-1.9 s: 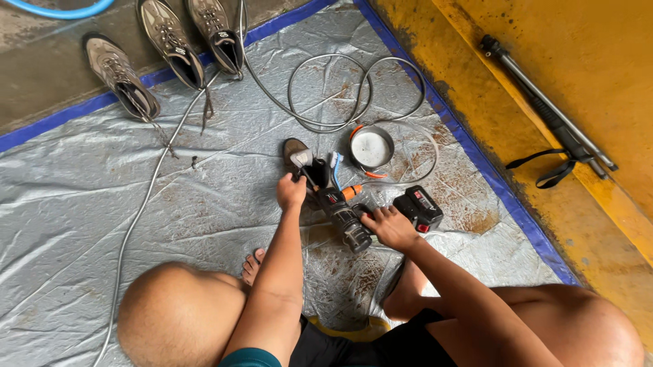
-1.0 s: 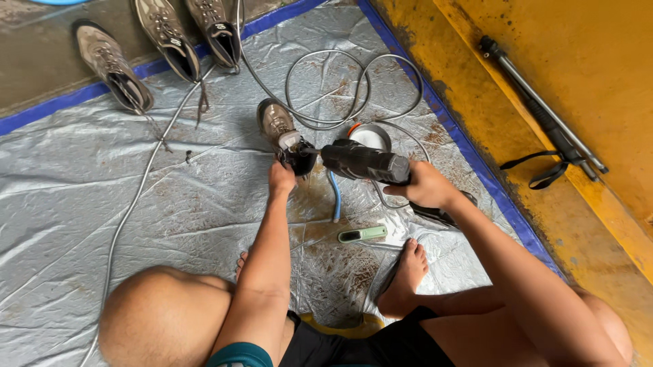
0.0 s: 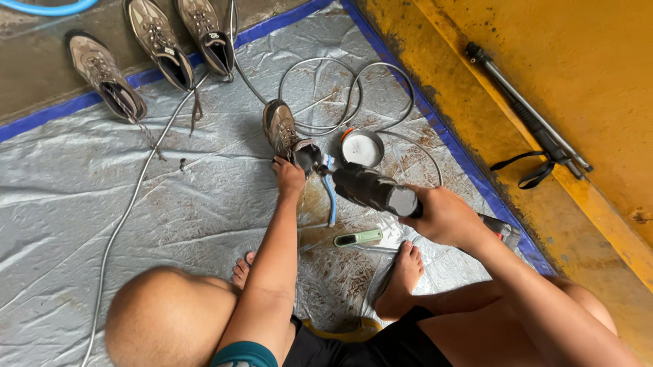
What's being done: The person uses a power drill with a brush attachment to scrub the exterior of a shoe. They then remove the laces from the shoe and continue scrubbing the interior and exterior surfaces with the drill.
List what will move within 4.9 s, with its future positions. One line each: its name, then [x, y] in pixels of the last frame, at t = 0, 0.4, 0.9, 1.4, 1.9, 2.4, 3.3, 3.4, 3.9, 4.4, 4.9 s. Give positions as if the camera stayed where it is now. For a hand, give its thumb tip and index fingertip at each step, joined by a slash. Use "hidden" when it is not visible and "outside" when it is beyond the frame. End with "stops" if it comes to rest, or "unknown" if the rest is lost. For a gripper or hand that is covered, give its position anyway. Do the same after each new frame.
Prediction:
brown hiking shoe: [289, 138] [286, 138] [281, 143] [292, 145] [289, 141] [288, 139] [300, 161] [302, 172] [303, 179] [301, 182] [297, 182]
black cordless drill-style power tool: [386, 195] [395, 198] [381, 208] [352, 194] [352, 200] [351, 198] [379, 196] [382, 192] [382, 181] [389, 181] [378, 199]
left hand: [297, 164]/[275, 157] [295, 159]/[273, 155] [272, 168]/[260, 159] [280, 172]/[274, 160] [278, 165]/[268, 153] [277, 162]/[267, 150] [292, 175]/[288, 173] [293, 183]/[289, 182] [300, 190]/[295, 178] [294, 167]/[291, 167] [288, 159]/[286, 160]
right hand: [399, 222]/[403, 202] [416, 226]/[407, 196] [413, 229]/[395, 205] [367, 215]/[361, 193] [381, 222]/[369, 201] [383, 222]/[369, 200] [402, 218]/[391, 190] [405, 214]/[396, 186] [403, 211]/[396, 176] [408, 209]/[403, 177] [405, 221]/[386, 195]

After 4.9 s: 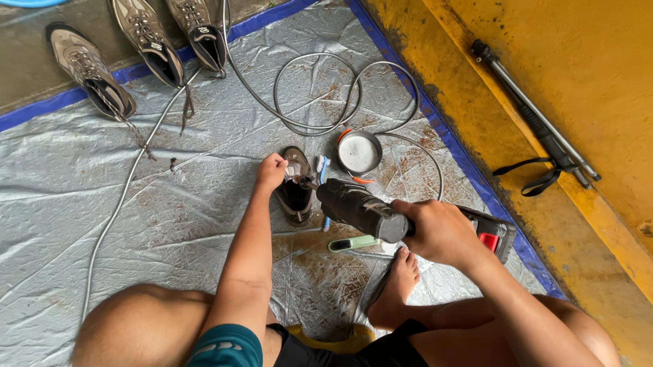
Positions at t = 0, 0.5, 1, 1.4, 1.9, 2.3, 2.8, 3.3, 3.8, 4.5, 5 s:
brown hiking shoe: [296, 186] [295, 186] [298, 186] [296, 184] [298, 181] [300, 181] [300, 181] [290, 133] [289, 148] [282, 145] [278, 145]
black cordless drill-style power tool: [377, 214] [379, 217] [375, 222] [347, 233] [336, 246] [337, 249] [339, 241] [361, 201] [358, 209] [357, 204] [368, 212]
left hand: [287, 161]/[284, 163] [285, 169]/[288, 167] [284, 173]/[286, 165] [299, 176]/[277, 173] [296, 174]/[287, 192] [300, 173]/[289, 190] [300, 179]/[288, 189] [282, 156]/[270, 143] [289, 168]/[266, 155] [285, 174]/[260, 142] [274, 157]/[257, 138]
right hand: [406, 239]/[387, 210] [413, 240]/[388, 211] [408, 248]/[385, 218] [376, 245]/[357, 234] [361, 260]/[351, 250] [357, 260]/[354, 253] [363, 262]/[352, 241] [367, 232]/[372, 217] [365, 240]/[366, 221] [361, 232]/[367, 218] [383, 247]/[380, 218]

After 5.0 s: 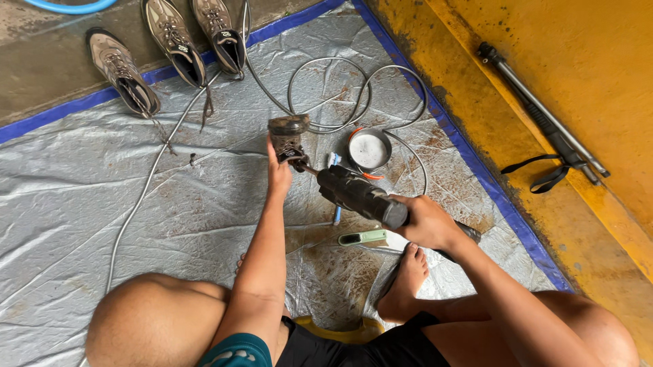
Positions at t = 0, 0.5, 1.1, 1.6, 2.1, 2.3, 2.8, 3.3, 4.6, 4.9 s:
brown hiking shoe: [289, 140] [281, 136] [295, 133] [283, 137] [285, 140] [285, 141] [302, 167] [309, 170] stops
black cordless drill-style power tool: [373, 200] [357, 223] [364, 207] [377, 212] [376, 221] [375, 224] [371, 218] [347, 223] [350, 221] [351, 215]
left hand: [284, 151]/[269, 133] [279, 152]/[262, 137] [286, 144]/[274, 125] [277, 148]/[263, 136] [278, 157]/[265, 143] [281, 158]/[269, 145] [295, 175]/[289, 175] [302, 178]/[279, 157] [301, 177]/[301, 172] [312, 180]/[314, 175]
right hand: [387, 233]/[384, 206] [386, 248]/[378, 232] [395, 230]/[381, 206] [414, 239]/[394, 214] [414, 244]/[389, 218] [414, 245]/[387, 218] [397, 242]/[382, 217] [364, 246]/[358, 227] [365, 243]/[361, 225] [366, 236]/[362, 217]

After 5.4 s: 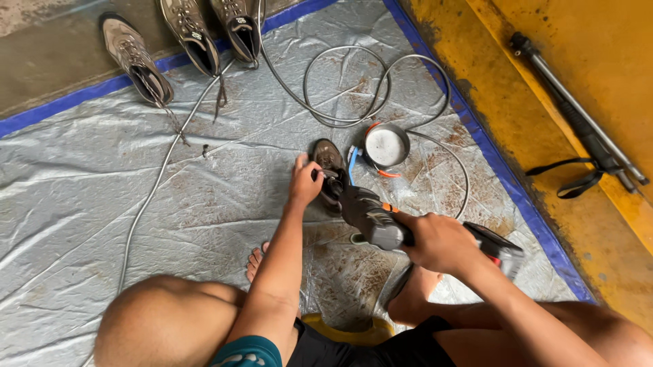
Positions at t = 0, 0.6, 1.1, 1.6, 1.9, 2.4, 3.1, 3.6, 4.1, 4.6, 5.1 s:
brown hiking shoe: [329, 173] [320, 169] [317, 168] [318, 168] [317, 170] stops
black cordless drill-style power tool: [382, 221] [425, 175] [415, 168] [401, 166] [403, 165] [412, 162] [415, 169] [415, 169] [413, 165] [421, 164] [426, 163]
left hand: [321, 175]/[319, 171] [306, 165]/[314, 165] [306, 178]/[305, 172] [307, 171]/[307, 166] [310, 166]/[309, 160] [303, 156]/[309, 146] [315, 145]/[311, 145] [311, 134]/[310, 137] [319, 148]/[316, 144] [314, 124]/[311, 117] [312, 147]/[316, 135]
right hand: [400, 251]/[394, 224] [443, 211]/[450, 197] [429, 196]/[437, 183] [412, 193]/[422, 180] [415, 190]/[424, 179] [424, 190]/[440, 181] [425, 196]/[443, 188] [423, 194]/[438, 187] [424, 195]/[432, 181] [434, 196]/[435, 170] [443, 193]/[448, 173]

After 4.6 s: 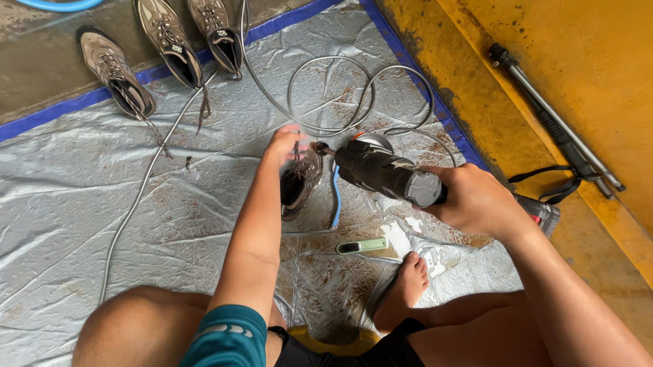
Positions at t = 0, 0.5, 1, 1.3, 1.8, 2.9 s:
black cordless drill-style power tool: [402, 178] [407, 178] [405, 179] [406, 180] [404, 179] [372, 197]
left hand: [300, 135]/[297, 127] [298, 158]/[302, 146] [305, 158]/[310, 153] [298, 165]/[304, 146] [298, 160]/[302, 143] [304, 157]/[309, 150]
right hand: [414, 211]/[416, 184] [423, 209]/[429, 187] [421, 211]/[431, 191] [422, 208]/[430, 191] [419, 210]/[428, 191] [397, 216]/[394, 209]

